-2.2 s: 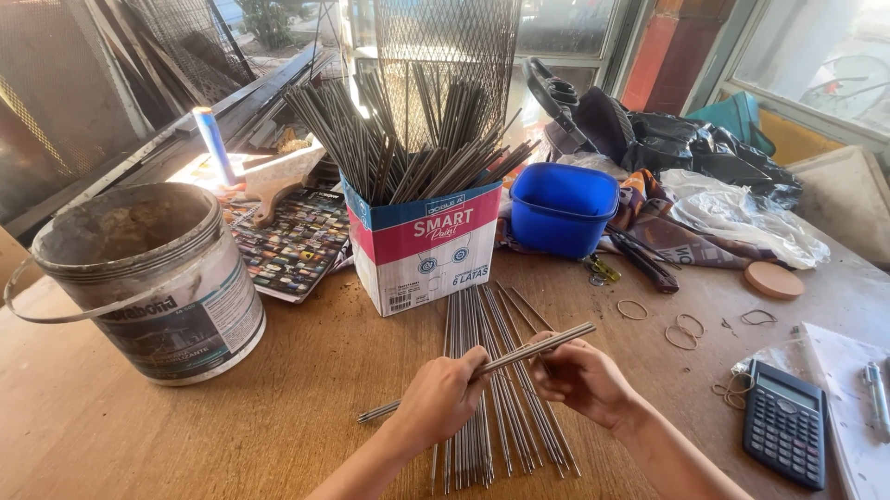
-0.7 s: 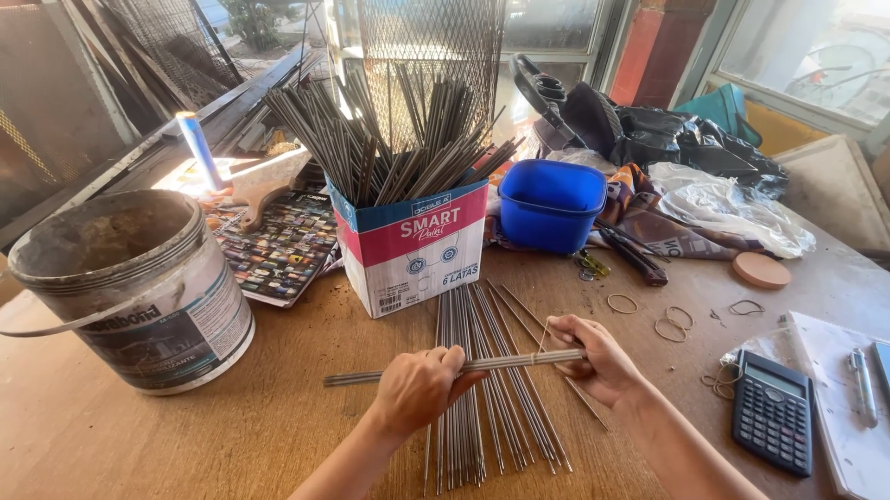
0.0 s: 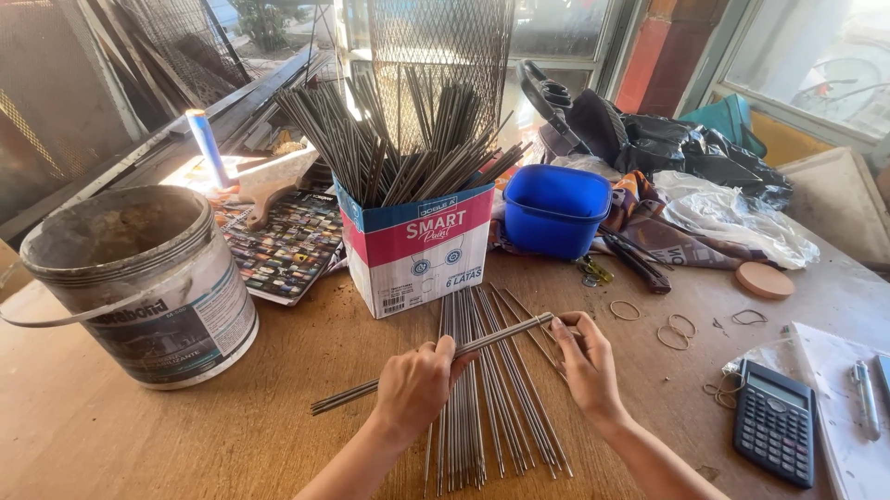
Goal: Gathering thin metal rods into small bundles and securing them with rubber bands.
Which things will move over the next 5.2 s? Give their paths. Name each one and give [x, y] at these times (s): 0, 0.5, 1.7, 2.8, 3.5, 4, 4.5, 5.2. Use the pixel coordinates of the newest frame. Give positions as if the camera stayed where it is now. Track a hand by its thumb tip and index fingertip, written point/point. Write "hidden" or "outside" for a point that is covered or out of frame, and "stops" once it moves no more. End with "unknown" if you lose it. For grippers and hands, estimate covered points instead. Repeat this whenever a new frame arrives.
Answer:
banded bundle of thin metal rods: [434, 361] [433, 361] [454, 370] [436, 370] [438, 355] [448, 368] [432, 365] [432, 353]
tan rubber band: [541, 325] [547, 327] [514, 359] [502, 356] [478, 352] [496, 360] [493, 346] [473, 342]
left hand: [472, 356]/[445, 365] [474, 358]/[444, 364] [485, 373]/[459, 384] [493, 372]/[444, 390] [474, 352]/[441, 380] [487, 379]/[442, 384] [482, 364]/[436, 384] [469, 349]/[436, 377]
right hand: [555, 327]/[548, 331] [559, 328]/[556, 331] [509, 373]/[512, 348] [554, 331]/[562, 339] [487, 407]/[494, 407] [551, 344]/[559, 358] [526, 356]/[532, 349] [506, 397]/[488, 385]

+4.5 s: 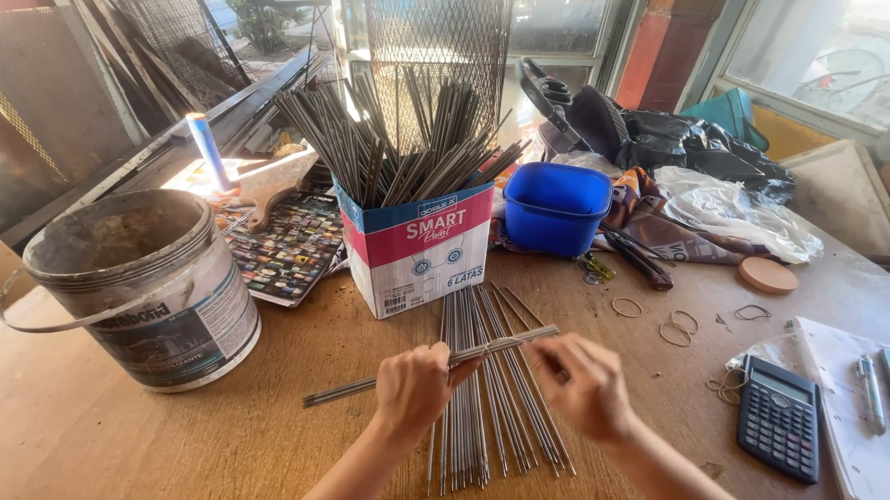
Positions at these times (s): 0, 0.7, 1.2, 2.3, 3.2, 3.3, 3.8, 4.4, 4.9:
banded bundle of thin metal rods: [432, 365] [433, 353] [440, 366] [449, 371] [425, 366] [425, 367] [425, 362] [430, 366] [406, 359]
tan rubber band: [494, 346] [473, 342] [490, 365] [489, 368] [495, 357] [495, 357] [517, 344] [508, 348] [486, 324]
left hand: [483, 365]/[437, 384] [470, 349]/[436, 377] [488, 384]/[430, 384] [486, 383]/[439, 390] [486, 375]/[432, 388] [486, 375]/[431, 389] [479, 367]/[430, 381] [484, 369]/[435, 385] [466, 348]/[424, 374]
right hand: [527, 356]/[532, 349] [507, 397]/[488, 386] [539, 347]/[542, 361] [541, 358]/[537, 346] [547, 338]/[544, 321] [554, 340]/[549, 320] [556, 330]/[560, 314] [561, 334]/[568, 323] [523, 375]/[525, 370]

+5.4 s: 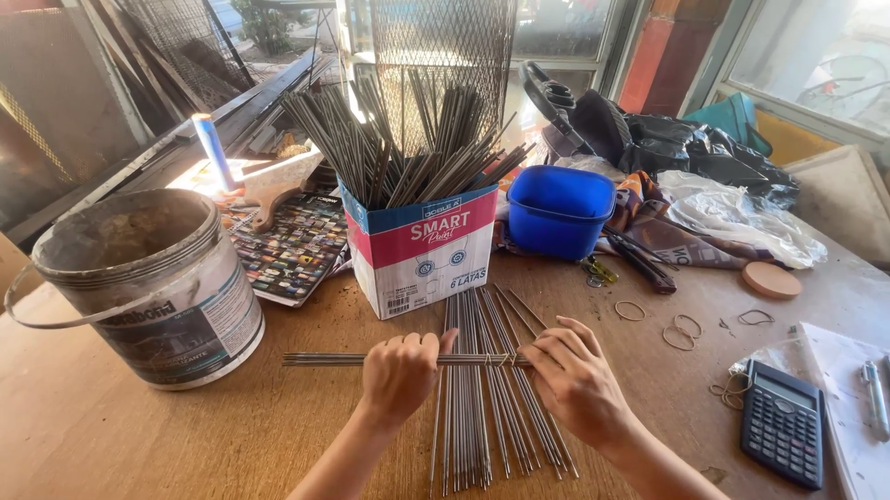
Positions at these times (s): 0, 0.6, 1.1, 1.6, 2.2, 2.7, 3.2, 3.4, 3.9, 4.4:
banded bundle of thin metal rods: [413, 360] [425, 370] [435, 384] [491, 337] [524, 367] [510, 356] [528, 374] [531, 340] [561, 304] [651, 261]
tan rubber band: [509, 361] [506, 371] [494, 392] hidden hidden hidden hidden hidden [564, 300] [655, 228]
left hand: [452, 336]/[426, 371] [456, 345]/[438, 381] [471, 361]/[450, 393] [465, 356]/[428, 356] [486, 379]/[444, 378] [480, 372]/[439, 371] [498, 384]/[454, 385] [484, 369]/[455, 384] [501, 381]/[491, 414] [491, 377]/[488, 382]
right hand: [532, 367]/[520, 349] [522, 384]/[509, 362] [495, 402]/[490, 379] [572, 330]/[580, 316] [515, 353]/[534, 363] [556, 335]/[575, 352] [517, 358]/[546, 384] [523, 352]/[537, 319] [528, 359]/[520, 333] [640, 288]/[636, 273]

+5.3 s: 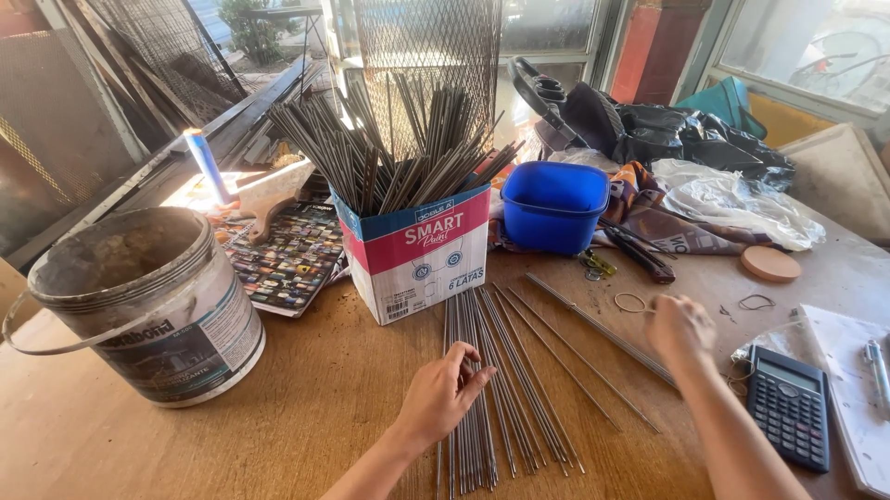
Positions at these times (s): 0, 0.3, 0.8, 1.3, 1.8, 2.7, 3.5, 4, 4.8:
thin metal rod: [580, 357] [580, 357] [581, 346] [579, 279] [492, 378] hidden hidden hidden hidden
thin metal rod: [555, 356] [555, 356] [555, 356] [555, 356] [555, 356] [571, 342] [495, 361] hidden hidden
thin metal rod: hidden hidden hidden hidden hidden hidden hidden [532, 374] [562, 377]
left hand: [491, 376]/[479, 369] [492, 376]/[479, 369] [492, 374]/[480, 368] [499, 370]/[498, 370] [500, 372]/[508, 365] [484, 360]/[489, 358] [498, 375]/[500, 371] [484, 363]/[489, 362] [484, 361]/[489, 363]
right hand: [652, 312]/[651, 314] [660, 313]/[666, 318] [591, 340]/[592, 359] [588, 312]/[585, 308] [501, 385]/[497, 379] [571, 356]/[585, 350] [495, 396]/[492, 385] [523, 371]/[547, 373] [562, 380]/[578, 383]

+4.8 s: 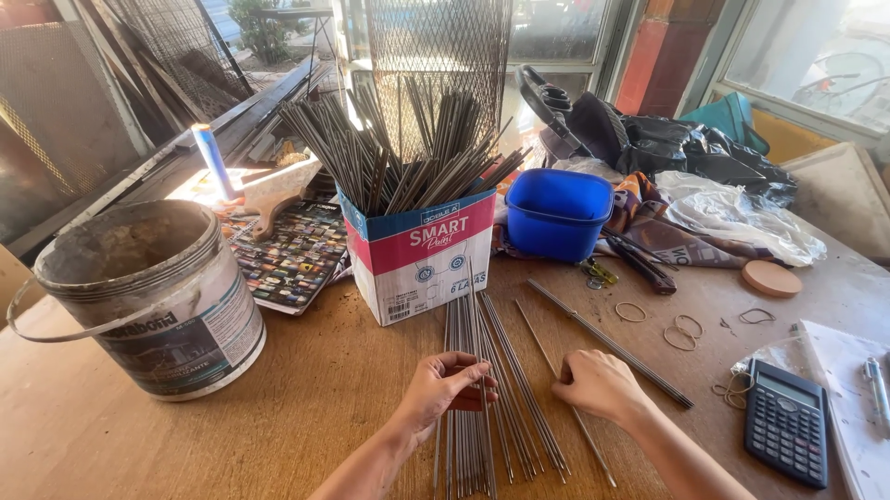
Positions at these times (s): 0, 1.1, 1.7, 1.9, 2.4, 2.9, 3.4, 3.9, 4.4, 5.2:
thin metal rod: [560, 385] [522, 351] [488, 380] hidden hidden hidden hidden hidden hidden hidden
thin metal rod: hidden hidden hidden hidden [532, 376] [547, 366] [578, 361] [553, 292] [499, 372] hidden
left hand: [484, 366]/[489, 367] [488, 369]/[489, 366] [491, 377]/[488, 374] [484, 366]/[483, 362] [482, 364]/[482, 354] [484, 368]/[486, 359] [483, 366]/[484, 361] [477, 361]/[477, 351] [484, 369]/[482, 355] [473, 362]/[472, 349]
right hand: [560, 388]/[576, 391] [528, 371]/[526, 366] [496, 394]/[495, 388] [516, 368]/[525, 369] [540, 372]/[561, 364] [535, 370]/[556, 364] [587, 382]/[595, 382] [570, 339]/[567, 327] [503, 398]/[496, 381] [519, 379]/[514, 368]

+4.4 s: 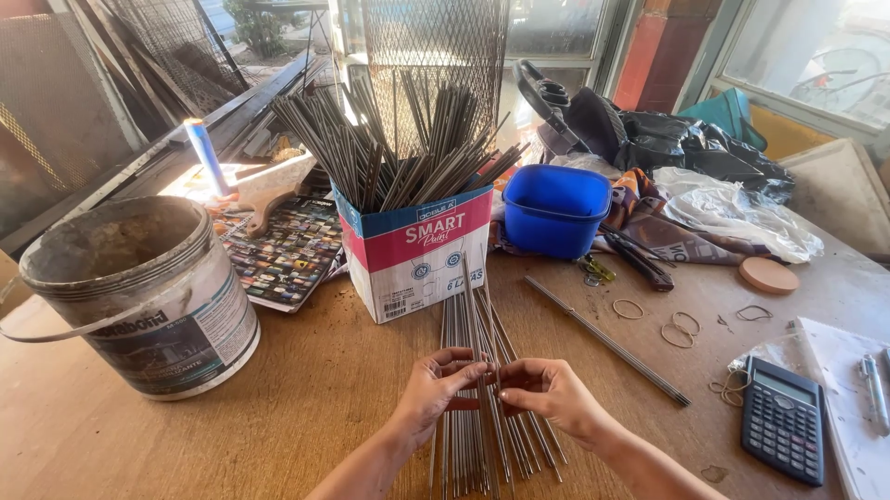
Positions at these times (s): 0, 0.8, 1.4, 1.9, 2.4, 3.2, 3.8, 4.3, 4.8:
thin metal rod: hidden [523, 372] [541, 365] [560, 350] [563, 350] [491, 372] hidden hidden hidden
right hand: [501, 398]/[494, 380] [517, 378]/[511, 367] [537, 361]/[545, 357] [565, 359]/[569, 355] [565, 359]/[565, 339] [498, 393]/[491, 360] [489, 403]/[480, 363] [506, 380]/[513, 355] [534, 374]/[525, 355]

